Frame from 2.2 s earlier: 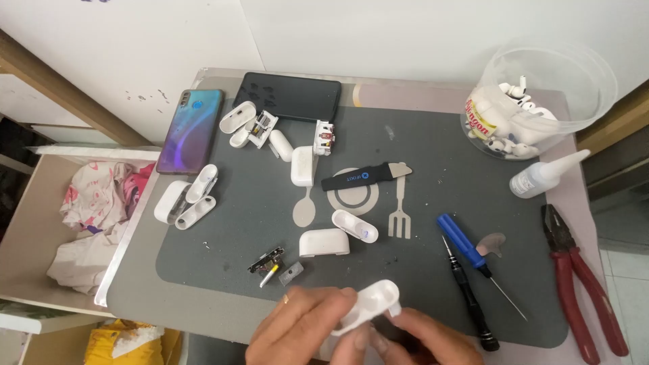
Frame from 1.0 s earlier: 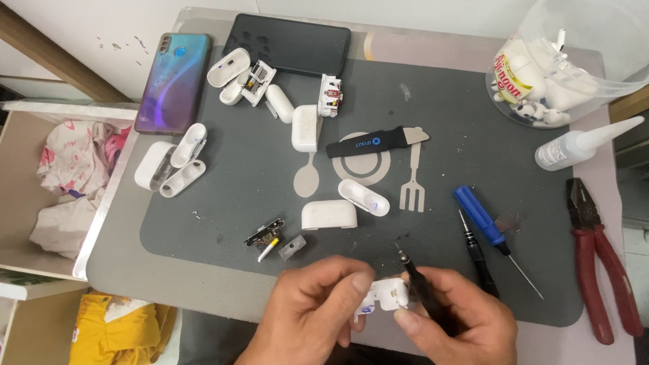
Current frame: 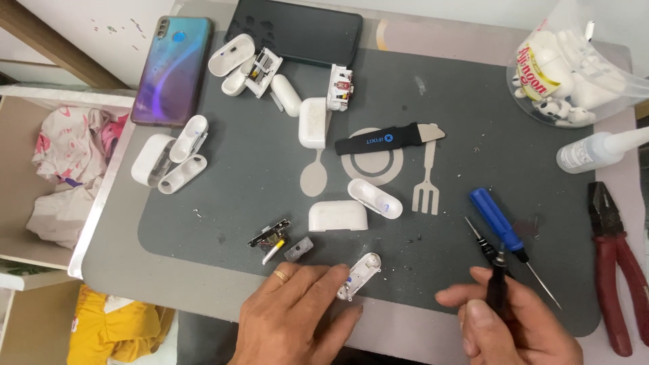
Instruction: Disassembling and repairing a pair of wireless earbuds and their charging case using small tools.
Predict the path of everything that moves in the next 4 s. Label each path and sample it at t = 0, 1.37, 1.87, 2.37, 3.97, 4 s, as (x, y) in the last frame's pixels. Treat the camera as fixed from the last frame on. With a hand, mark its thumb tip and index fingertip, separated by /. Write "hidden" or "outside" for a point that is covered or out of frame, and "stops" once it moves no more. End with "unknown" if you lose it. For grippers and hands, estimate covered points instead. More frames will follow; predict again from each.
small gray insert plate: (298, 248) (298, 248) (298, 248) (298, 248) (354, 312) (355, 311)
black screwdriver with blue end cap: (498, 284) (600, 280) (504, 244) (499, 247) (484, 277) (484, 277)
left hand: (353, 295)/(344, 271) (344, 282)/(366, 274) (323, 284)/(358, 273) (286, 269)/(272, 257) (338, 313)/(353, 311) (341, 318)/(357, 310)
right hand: (478, 300)/(473, 271) (581, 288)/(587, 253) (506, 275)/(510, 246) (499, 276)/(490, 251) (370, 318)/(361, 302) (371, 319)/(362, 306)

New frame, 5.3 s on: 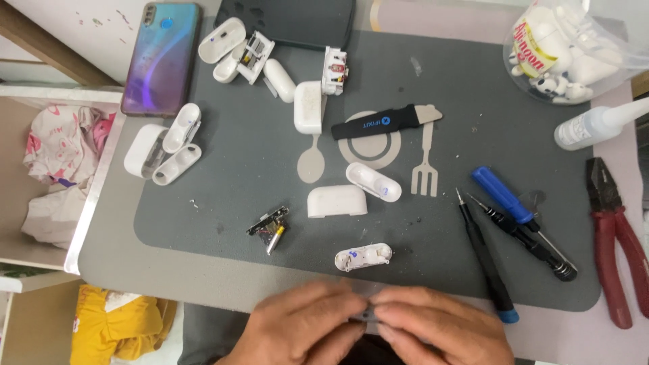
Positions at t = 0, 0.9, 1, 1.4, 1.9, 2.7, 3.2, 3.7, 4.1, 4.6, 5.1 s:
white inner frame of earbud case: (363, 257) (363, 257) (363, 257) (363, 257) (363, 257) (368, 256) (363, 257) (360, 254) (377, 260) (384, 258) (376, 263)
small gray insert plate: (366, 314) (370, 322) (371, 317) (365, 308) (376, 312) (366, 257) (363, 257) (360, 254) (365, 257) (371, 260) (376, 263)
left hand: (365, 330)/(365, 305) (373, 335)/(374, 315) (372, 325)/(373, 302) (374, 317)/(370, 295) (389, 311)/(374, 304) (364, 266)/(366, 249) (350, 283)/(361, 238) (348, 267)/(356, 238) (333, 285)/(358, 241) (347, 266)/(355, 236) (365, 256)/(360, 240)
right hand: (375, 325)/(371, 312) (384, 352)/(372, 327) (373, 332)/(371, 331) (388, 333)/(388, 295) (385, 317)/(386, 292) (390, 274)/(387, 249) (387, 278)/(384, 252) (388, 276)/(388, 248) (398, 281)/(395, 249) (406, 282)/(399, 248) (383, 270)/(390, 248)

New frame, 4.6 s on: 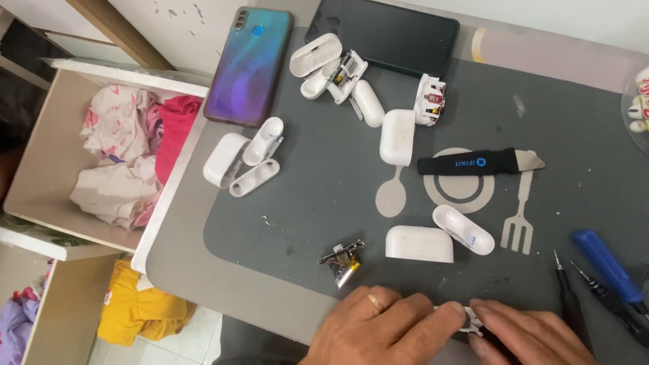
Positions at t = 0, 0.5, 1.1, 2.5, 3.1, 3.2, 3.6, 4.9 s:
circuit board with silver and yellow battery: (343, 262) (343, 262) (343, 262) (347, 261) (370, 297) (380, 315) (404, 340) outside
left hand: (458, 349)/(458, 306) (452, 320)/(447, 300) (446, 355)/(437, 334) (347, 268)/(346, 261) (370, 321)/(370, 294) (389, 342)/(394, 311) (414, 352)/(416, 324) outside
right hand: (474, 341)/(470, 301) (469, 337)/(481, 315) (465, 349)/(468, 299) (478, 353)/(483, 309) (539, 361)/(542, 336) (558, 363)/(556, 351) outside outside

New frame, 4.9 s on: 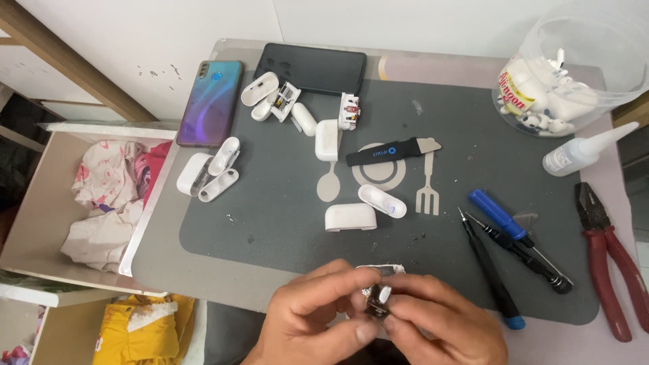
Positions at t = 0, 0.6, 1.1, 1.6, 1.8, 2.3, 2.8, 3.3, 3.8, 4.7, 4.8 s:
white inner frame of earbud case: (380, 270) (380, 270) (394, 277) (391, 275) (389, 276) (385, 278) (387, 278) (385, 275) (391, 281) (398, 295) (395, 294)
circuit board with silver and yellow battery: (376, 300) (374, 297) (398, 281) (399, 275) (398, 276) (395, 277) (399, 279) (391, 277) (402, 289) (405, 319) (403, 317)
left hand: (372, 324)/(375, 274) (377, 311)/(380, 277) (393, 288)/(398, 271) (387, 284)/(395, 270) (389, 286)/(393, 270) (377, 291)/(387, 271) (375, 290)/(386, 269) (370, 284)/(377, 272) (379, 285)/(385, 271) (391, 310)/(395, 319) (393, 308)/(397, 315)
right hand: (385, 313)/(381, 308) (402, 304)/(394, 283) (420, 291)/(423, 265) (412, 283)/(415, 261) (411, 281)/(414, 261) (410, 276)/(406, 256) (412, 279)/(407, 259) (409, 285)/(402, 259) (423, 300)/(415, 255) (422, 321)/(420, 273) (423, 323)/(420, 274)

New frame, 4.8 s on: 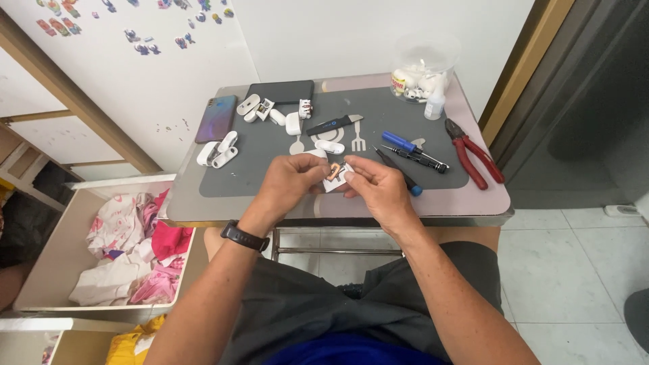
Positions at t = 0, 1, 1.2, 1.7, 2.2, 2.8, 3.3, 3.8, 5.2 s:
circuit board with silver and yellow battery: (335, 171) (340, 174) (341, 173) (342, 174) (343, 175) (342, 173) (342, 174) (344, 179) (342, 182)
left hand: (328, 168)/(332, 174) (330, 173)/(335, 169) (336, 173)/(334, 168) (337, 175)/(336, 161) (338, 176)/(340, 165) (340, 194)/(344, 167) (339, 195)/(342, 165) (336, 192)/(342, 171) (343, 191)/(345, 174)
right hand: (347, 175)/(344, 157) (350, 175)/(347, 159) (351, 176)/(348, 159) (352, 177)/(352, 149) (354, 177)/(354, 150) (355, 174)/(356, 147) (357, 177)/(357, 149) (353, 183)/(354, 153) (355, 178)/(348, 173)

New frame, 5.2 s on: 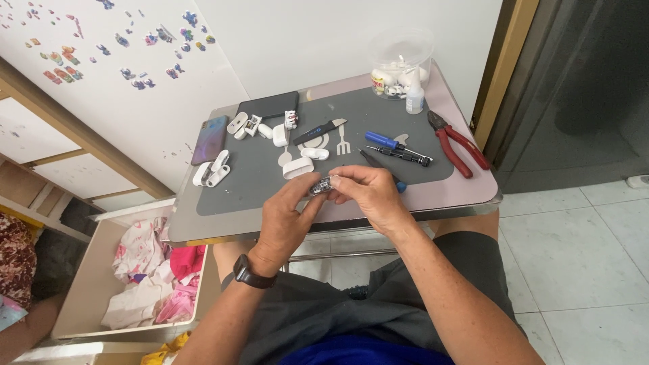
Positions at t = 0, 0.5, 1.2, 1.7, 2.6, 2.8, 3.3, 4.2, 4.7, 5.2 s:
white inner frame of earbud case: (321, 188) (320, 192) (300, 185) (298, 175) (311, 184) (311, 185) (307, 182) (305, 178) (299, 168) (301, 170)
circuit board with silver and yellow battery: (320, 187) (318, 191) (297, 185) (297, 175) (310, 185) (310, 186) (307, 183) (306, 178) (300, 168) (302, 170)
black screwdriver with blue end cap: (381, 169) (381, 169) (381, 169) (381, 169) (369, 148) (355, 130) (328, 116) stops
black precision screwdriver with silver rings: (401, 156) (401, 156) (401, 156) (401, 156) (401, 156) (401, 156) (400, 154) (418, 163) (424, 222) (392, 158)
left hand: (323, 195)/(322, 178) (326, 196)/(322, 181) (307, 193)/(301, 181) (303, 188)/(297, 171) (310, 189)/(304, 182) (309, 190)/(304, 182) (308, 187)/(302, 178) (305, 186)/(301, 176) (300, 175)/(297, 167) (299, 175)/(299, 169)
right hand: (332, 180)/(326, 177) (331, 187)/(325, 180) (318, 186)/(313, 176) (322, 188)/(320, 180) (395, 184)/(394, 175) (387, 172)/(387, 162) (407, 159)/(409, 148) (415, 162)/(419, 156) (431, 237)/(419, 231) (383, 167)/(388, 155)

